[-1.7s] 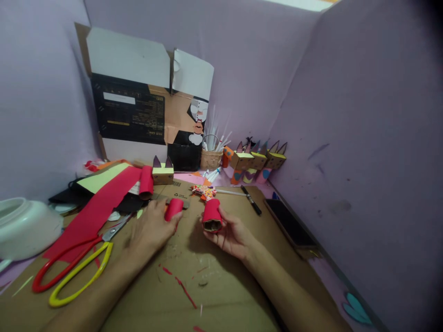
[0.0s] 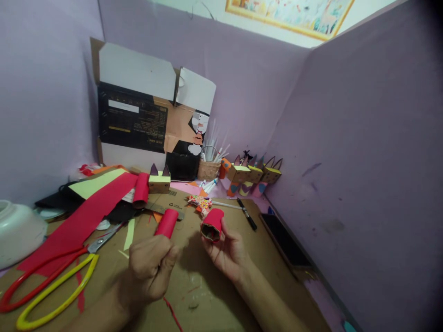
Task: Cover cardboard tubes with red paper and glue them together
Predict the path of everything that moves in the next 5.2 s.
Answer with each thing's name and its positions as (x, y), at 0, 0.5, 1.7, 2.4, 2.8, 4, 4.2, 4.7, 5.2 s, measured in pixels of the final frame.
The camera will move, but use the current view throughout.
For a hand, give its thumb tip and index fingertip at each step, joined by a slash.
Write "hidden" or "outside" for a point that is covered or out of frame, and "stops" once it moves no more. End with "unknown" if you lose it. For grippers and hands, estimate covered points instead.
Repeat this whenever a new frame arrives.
short red paper-covered tube: (166, 224) (166, 224) hidden hidden hidden (167, 219) (168, 220) (184, 233) (183, 234)
short red paper-covered tube: (213, 224) (205, 236) (180, 229) (181, 231) (176, 225) (203, 230) (203, 231) stops
left hand: (176, 249)/(172, 269) (188, 230)/(189, 230) (176, 223)/(182, 217) (180, 227)/(183, 219) (171, 218)/(174, 205) (173, 226)/(163, 218) (171, 229)/(165, 217) (186, 245)/(190, 230) (187, 248)/(188, 232)
right hand: (219, 215)/(211, 220) (210, 222)/(194, 234) (199, 255)/(189, 244) (199, 254)/(193, 250) (218, 254)/(213, 262) (201, 241)/(201, 223) (202, 241)/(201, 224) (198, 247)/(194, 227) (195, 244)/(193, 230)

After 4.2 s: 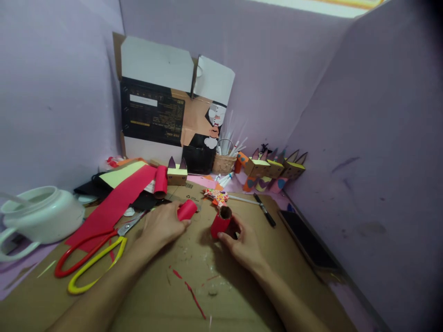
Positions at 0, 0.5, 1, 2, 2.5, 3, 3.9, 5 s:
short red paper-covered tube: (187, 210) (203, 224) (202, 224) (203, 225) (205, 222) (203, 233) (206, 228) (210, 231)
short red paper-covered tube: (221, 223) (218, 223) (217, 223) (217, 224) (218, 224) (216, 230) (224, 240) (225, 232)
left hand: (190, 219)/(184, 208) (205, 235)/(209, 222) (206, 238)/(206, 223) (203, 242)/(208, 226) (214, 225)/(210, 216) (220, 240)/(218, 222) (212, 226)/(214, 218) (213, 228)/(213, 217)
right hand: (220, 233)/(219, 216) (216, 238)/(212, 219) (213, 235)/(211, 221) (213, 238)/(210, 228) (220, 225)/(214, 220) (222, 226)/(212, 217) (224, 231)/(217, 220) (228, 238)/(219, 213)

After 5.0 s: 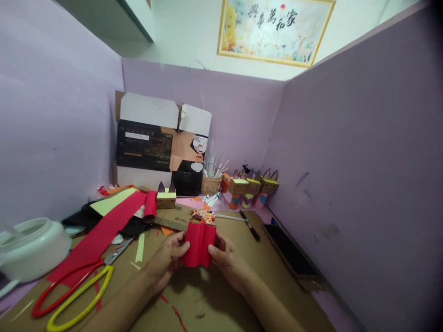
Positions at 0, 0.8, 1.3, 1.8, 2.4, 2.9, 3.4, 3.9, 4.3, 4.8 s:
short red paper-covered tube: (193, 244) (197, 240) (195, 249) (193, 253) (200, 242) (194, 244) (191, 244) (198, 244) stops
short red paper-covered tube: (208, 245) (209, 245) (209, 242) (206, 247) (213, 241) (210, 243) (207, 245) (211, 242) (208, 238) (202, 234)
left hand: (197, 242)/(199, 234) (202, 257)/(201, 229) (201, 266)/(206, 234) (190, 266)/(203, 237) (199, 247)/(196, 230) (201, 251)/(201, 237) (198, 250)/(197, 234) (201, 257)/(198, 236) (203, 260)/(200, 249) (196, 258)/(198, 234)
right hand: (209, 250)/(203, 229) (202, 251)/(208, 225) (202, 256)/(210, 223) (210, 244)/(206, 229) (211, 239)/(213, 227) (209, 242)/(205, 228) (208, 245)/(203, 229) (209, 241)/(206, 227) (198, 258)/(204, 230) (196, 254)/(197, 231)

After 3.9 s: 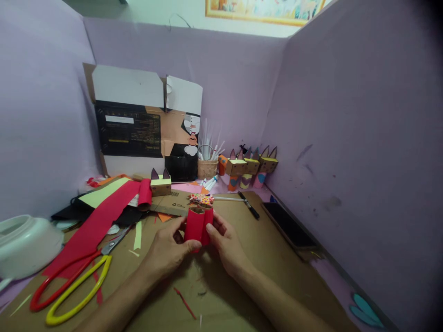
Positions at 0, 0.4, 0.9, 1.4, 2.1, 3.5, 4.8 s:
short red paper-covered tube: (208, 225) (205, 221) (198, 218) (199, 217) (197, 225) (200, 227) (200, 228)
left hand: (198, 240)/(195, 220) (201, 243)/(197, 232) (194, 241)/(195, 218) (201, 244)/(201, 224) (188, 242)/(195, 215) (191, 242)/(196, 224) (189, 242)/(194, 220)
right hand: (205, 224)/(202, 211) (195, 242)/(199, 214) (193, 238)/(193, 216) (194, 241)/(195, 217) (198, 236)/(196, 218) stops

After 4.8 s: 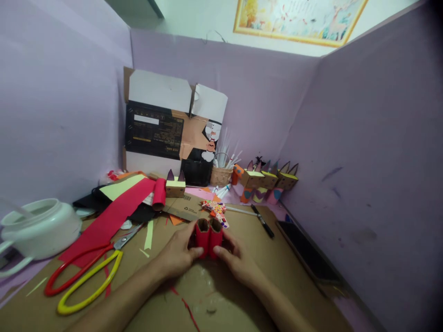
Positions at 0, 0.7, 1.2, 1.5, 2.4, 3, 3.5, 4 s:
short red paper-covered tube: (202, 237) (203, 236) (205, 237) (202, 235) (202, 238) (202, 238) (208, 247) (212, 249)
left hand: (202, 251)/(208, 228) (209, 244)/(208, 225) (211, 247)/(210, 225) (206, 252)/(209, 229) (202, 254)/(209, 229) (201, 253)/(209, 231) (203, 262)/(204, 246) (202, 265)/(210, 235)
right hand: (213, 248)/(209, 225) (216, 242)/(211, 226) (217, 244)/(211, 227) (210, 251)/(210, 226) (209, 253)/(211, 228) (207, 254)/(208, 229) (200, 267)/(207, 228) (198, 269)/(207, 230)

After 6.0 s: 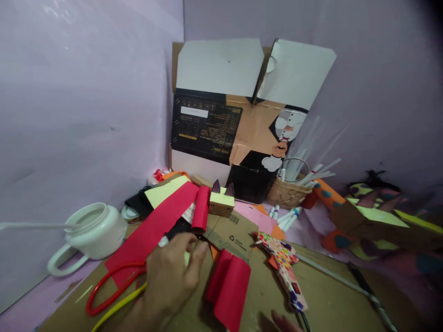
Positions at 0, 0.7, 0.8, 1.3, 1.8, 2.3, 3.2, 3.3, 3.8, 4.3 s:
short red paper-covered tube: (218, 275) (218, 275) (218, 275) (218, 275) (218, 275) (218, 275) (225, 285) (220, 278) (189, 252) (164, 230)
short red paper-covered tube: (233, 292) (233, 292) (233, 292) (233, 292) (233, 292) (233, 292) (246, 314) (240, 303) (180, 238) (181, 239)
long red paper-covered tube: (201, 209) (181, 232) (177, 273) hidden hidden hidden (219, 244) (213, 237) (171, 209) hidden
left hand: (204, 242)/(198, 242) (174, 243)/(175, 217) (162, 306)/(173, 246) unknown

